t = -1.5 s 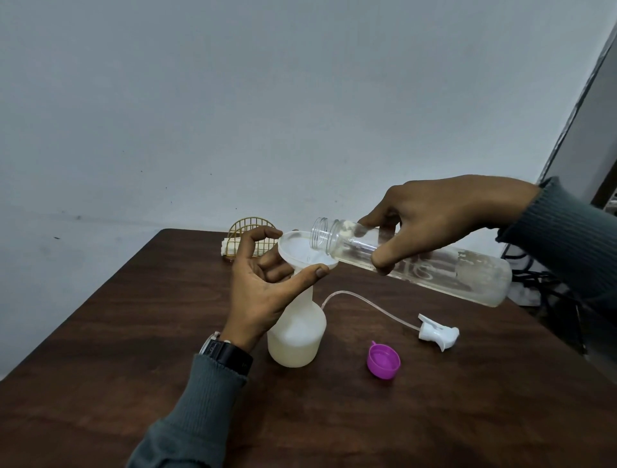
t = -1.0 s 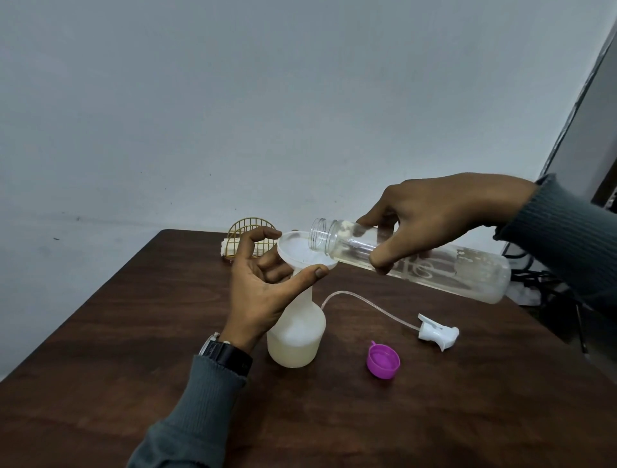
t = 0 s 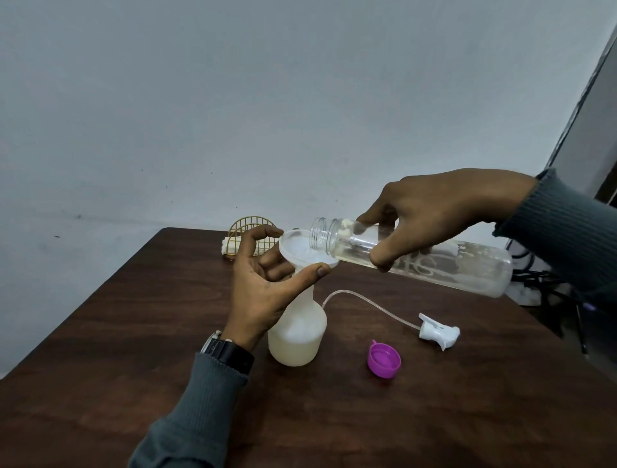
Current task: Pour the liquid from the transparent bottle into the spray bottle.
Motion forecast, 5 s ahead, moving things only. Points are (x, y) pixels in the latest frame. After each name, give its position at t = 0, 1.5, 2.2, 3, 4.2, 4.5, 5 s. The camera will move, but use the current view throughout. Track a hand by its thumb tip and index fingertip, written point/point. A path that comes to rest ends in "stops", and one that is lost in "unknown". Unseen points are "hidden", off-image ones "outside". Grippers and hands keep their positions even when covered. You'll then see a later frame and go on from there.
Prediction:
transparent plastic bottle: (415, 259) (412, 256) (411, 256) (410, 249) (381, 218) (380, 213) (369, 174)
right hand: (370, 261)/(354, 244) (366, 262)/(351, 244) (366, 261)/(353, 248) (363, 259)/(352, 246) (377, 243)/(326, 210) (375, 232)/(319, 207) (383, 190)/(326, 190)

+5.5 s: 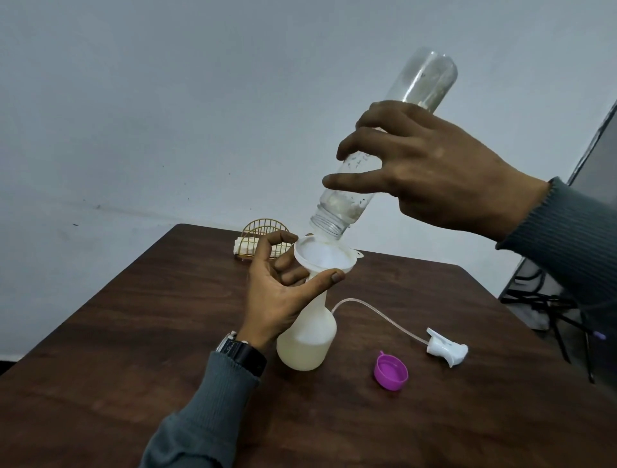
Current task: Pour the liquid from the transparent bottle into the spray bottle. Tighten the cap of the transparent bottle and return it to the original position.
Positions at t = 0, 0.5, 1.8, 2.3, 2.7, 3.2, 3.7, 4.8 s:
transparent plastic bottle: (384, 145) (384, 199) (349, 356) (340, 355) stops
purple bottle cap: (390, 372) (390, 372) (390, 372) (390, 372) (390, 377) (451, 293) (380, 288) (368, 300)
left hand: (342, 279)/(297, 239) (334, 276)/(288, 233) (338, 391)/(304, 319) (347, 421)/(315, 336) (351, 421)/(313, 335) (339, 414)/(312, 338) (343, 410)/(312, 336) (341, 409)/(316, 340)
right hand: (390, 152)/(338, 172) (393, 218)/(340, 205) (336, 377)/(357, 318) (365, 379)/(369, 311) (369, 378)/(363, 345) (425, 304)/(436, 257) (375, 307)/(375, 252) (362, 304)/(344, 264)

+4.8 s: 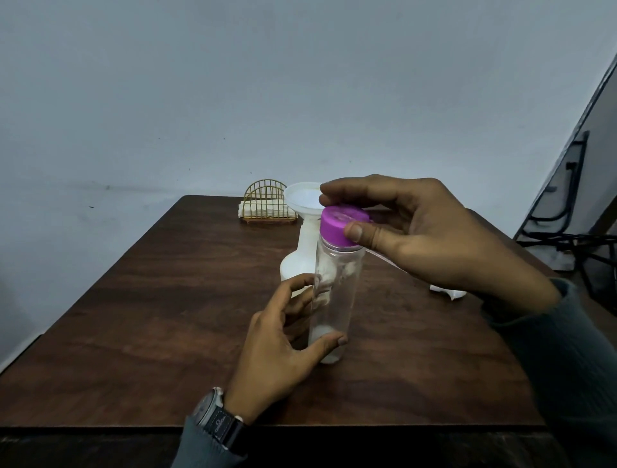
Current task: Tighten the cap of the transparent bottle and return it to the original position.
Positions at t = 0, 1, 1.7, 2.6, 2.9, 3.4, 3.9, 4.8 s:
left hand: (339, 335)/(313, 279) (336, 340)/(316, 283) (331, 341)/(317, 286) (326, 338)/(320, 287) stops
right hand: (345, 235)/(323, 197) (350, 246)/(318, 204) (325, 248)/(312, 215) (331, 237)/(316, 197) (333, 254)/(326, 196) (350, 250)/(336, 193) (341, 252)/(334, 195) (342, 249)/(333, 197)

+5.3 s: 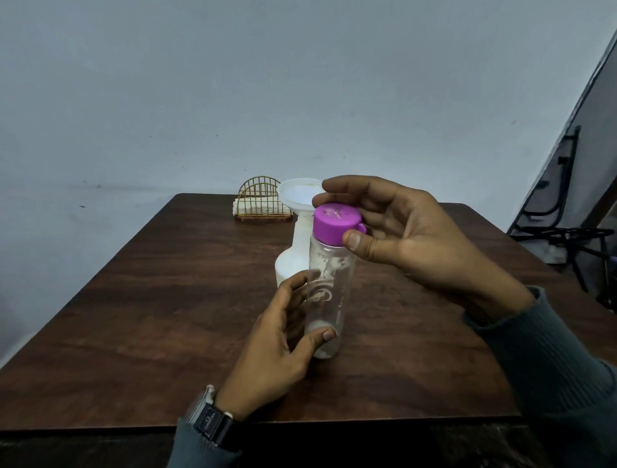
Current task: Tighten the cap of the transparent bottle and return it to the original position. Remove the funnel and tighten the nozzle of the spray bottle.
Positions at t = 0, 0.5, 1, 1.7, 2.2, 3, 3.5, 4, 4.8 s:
transparent plastic bottle: (329, 287) (331, 287) (330, 288) (333, 291) (331, 288) (361, 277) (380, 170) (347, 169) (346, 170)
purple bottle cap: (337, 223) (342, 223) (339, 224) (344, 223) (340, 225) (378, 212) (394, 122) (349, 133) (349, 135)
left hand: (323, 330)/(311, 276) (322, 331)/(312, 278) (323, 330)/(314, 276) (338, 342)/(311, 273) (335, 338)/(312, 277) (340, 349)/(306, 272) (259, 213)/(250, 210) (281, 234)/(272, 221) (265, 250)/(280, 225)
right hand: (343, 246)/(327, 197) (321, 245)/(323, 188) (327, 249)/(324, 192) (318, 242)/(318, 204) (306, 293)/(324, 214) (345, 300)/(356, 254) (364, 172)/(387, 155) (333, 173)/(353, 158) (326, 146)/(339, 139)

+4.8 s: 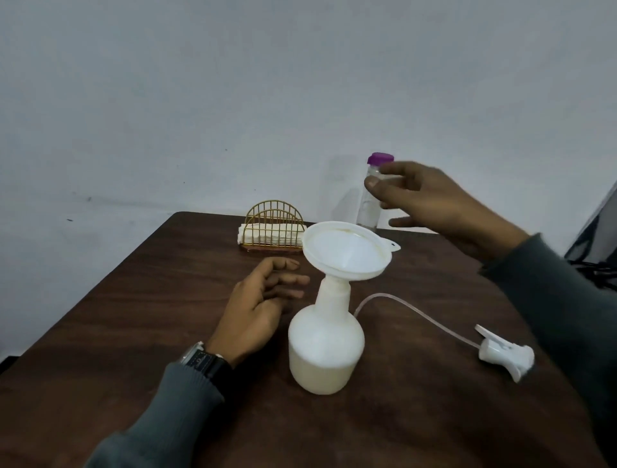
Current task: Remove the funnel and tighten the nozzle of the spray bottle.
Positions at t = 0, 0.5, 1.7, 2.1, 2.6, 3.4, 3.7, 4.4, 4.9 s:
white plastic funnel: (346, 252) (344, 254) (385, 249) (397, 228) (432, 230) (447, 237) (428, 239) (448, 255) (448, 255)
left hand: (274, 301)/(295, 272) (283, 343)/(303, 300) (341, 375)/(312, 286) (337, 375)/(315, 290) (337, 371)/(317, 289) (333, 371)/(326, 285) (333, 371)/(324, 284) (344, 376)/(313, 288) (343, 376)/(308, 292)
right hand: (365, 180)/(377, 168) (326, 282)/(311, 193) (371, 285)/(335, 202) (390, 249)/(371, 163) (412, 239)/(441, 227) (431, 243)/(469, 244) (410, 246)/(433, 248) (408, 299)/(414, 294) (420, 320)/(419, 299)

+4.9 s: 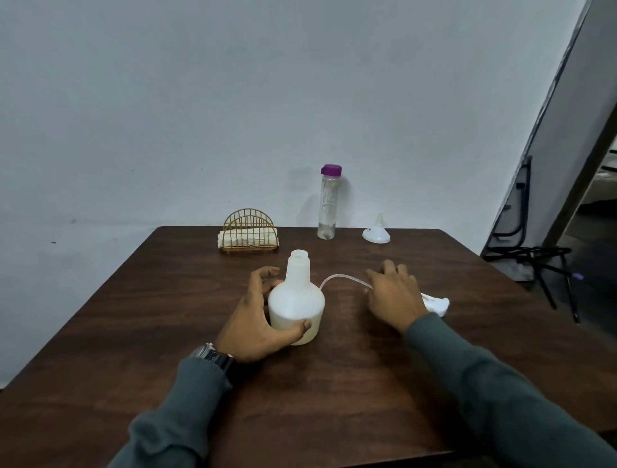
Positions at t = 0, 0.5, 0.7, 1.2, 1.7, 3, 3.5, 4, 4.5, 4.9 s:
white spray nozzle with tube: (434, 305) (458, 268) (467, 224) (448, 218) (389, 190) (386, 232) (322, 187) (292, 232) stops
left hand: (309, 325)/(278, 269) (307, 324)/(278, 268) (309, 325)/(278, 268) (309, 324)/(279, 267) (285, 259)/(255, 227) (298, 247)/(264, 226) (299, 253)/(271, 234) (324, 287)/(283, 243) (318, 299)/(295, 259) (313, 298)/(294, 261)
right hand: (368, 287)/(367, 273) (381, 226)/(361, 218) (385, 186)/(351, 176) (352, 211)/(319, 203) (303, 247)/(281, 248) (379, 251)/(370, 209) (334, 197)/(324, 183) (295, 258)/(283, 226) (298, 254)/(296, 222) (290, 256)/(300, 216)

